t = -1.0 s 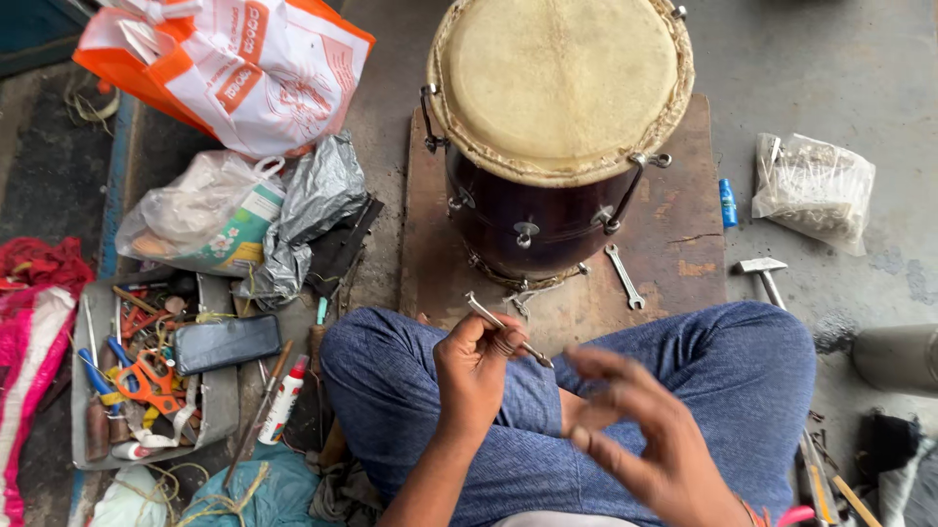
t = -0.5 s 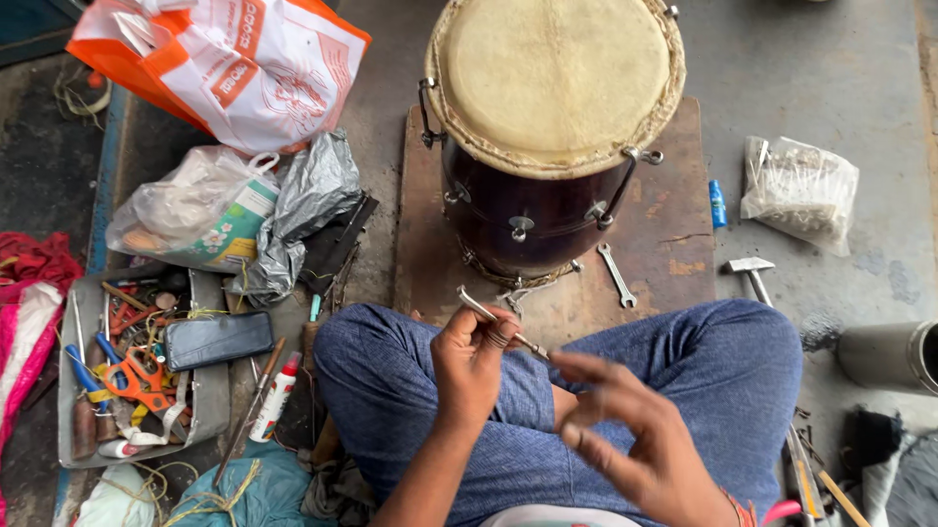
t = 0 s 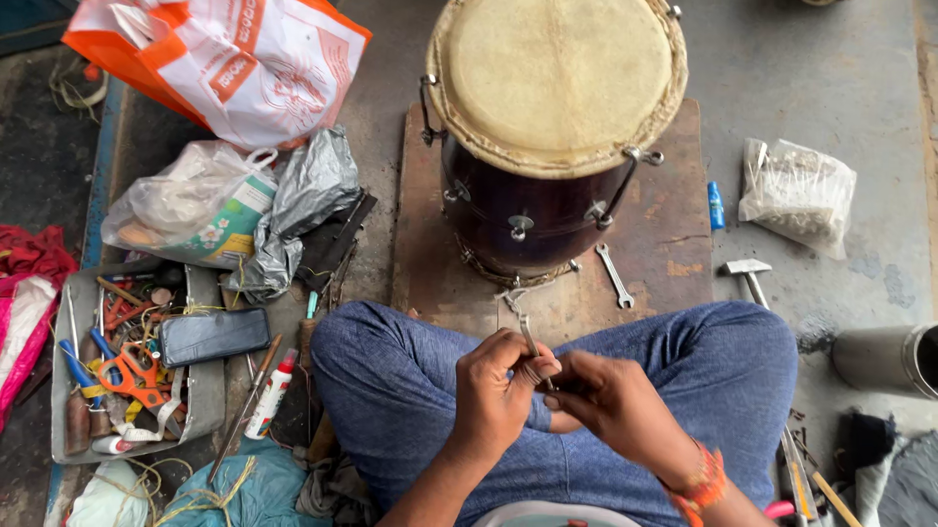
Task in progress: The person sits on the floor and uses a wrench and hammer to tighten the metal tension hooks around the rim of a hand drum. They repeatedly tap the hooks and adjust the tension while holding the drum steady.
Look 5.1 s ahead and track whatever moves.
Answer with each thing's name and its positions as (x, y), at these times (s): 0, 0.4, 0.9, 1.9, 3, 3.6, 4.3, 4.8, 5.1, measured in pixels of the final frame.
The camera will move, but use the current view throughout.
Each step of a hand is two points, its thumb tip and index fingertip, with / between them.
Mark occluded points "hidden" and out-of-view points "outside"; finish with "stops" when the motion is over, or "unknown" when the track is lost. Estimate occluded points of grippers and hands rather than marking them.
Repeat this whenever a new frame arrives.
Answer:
metal tension hook bolt: (535, 353) (543, 359) (535, 355) (550, 362) (549, 358) (550, 358) (566, 365) (560, 364) (554, 362)
left hand: (561, 358)/(544, 358) (567, 363)/(546, 362) (567, 365)/(543, 367) (577, 367)/(556, 370) (577, 362)/(554, 365) (580, 362)/(558, 363) (586, 365)/(560, 372) (586, 364)/(560, 370) (581, 358)/(558, 364)
right hand: (549, 402)/(558, 381) (540, 399)/(554, 380) (539, 409)/(549, 383) (545, 411)/(554, 388) (547, 416)/(554, 383) (546, 413)/(547, 388) (552, 414)/(553, 385) (552, 415)/(548, 388) (550, 424)/(552, 391)

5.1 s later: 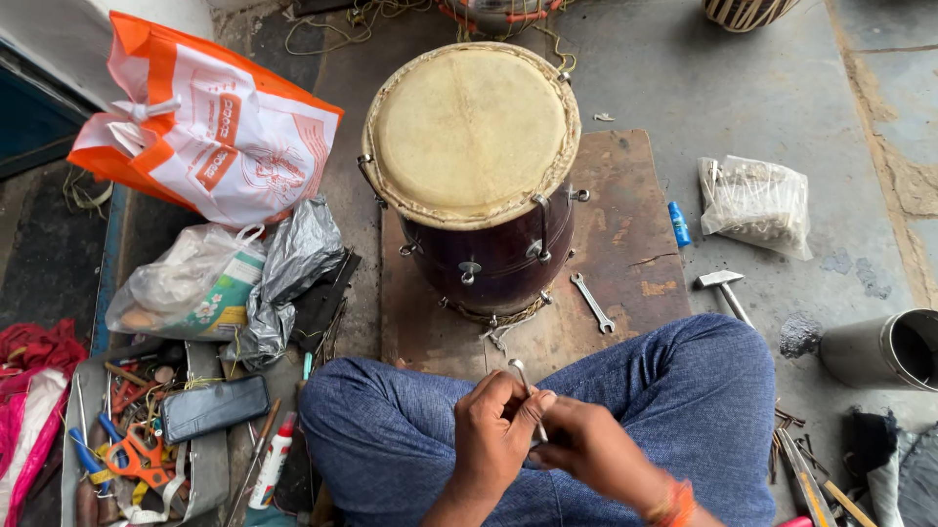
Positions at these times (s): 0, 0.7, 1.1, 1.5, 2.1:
metal tension hook bolt: (531, 397) (610, 289) (613, 157) (594, 202) (563, 236)
dark hand drum with cream skin: (475, 179) (475, 179) (470, 176) (468, 182) (463, 194)
left hand: (549, 389)/(530, 398) (597, 319)/(582, 312) (545, 218)/(540, 179) (531, 248)/(532, 211) (502, 267)/(511, 241)
right hand: (537, 459)/(536, 426) (609, 303)/(616, 293) (621, 150)/(635, 142) (594, 208)/(607, 191) (570, 249)/(575, 225)

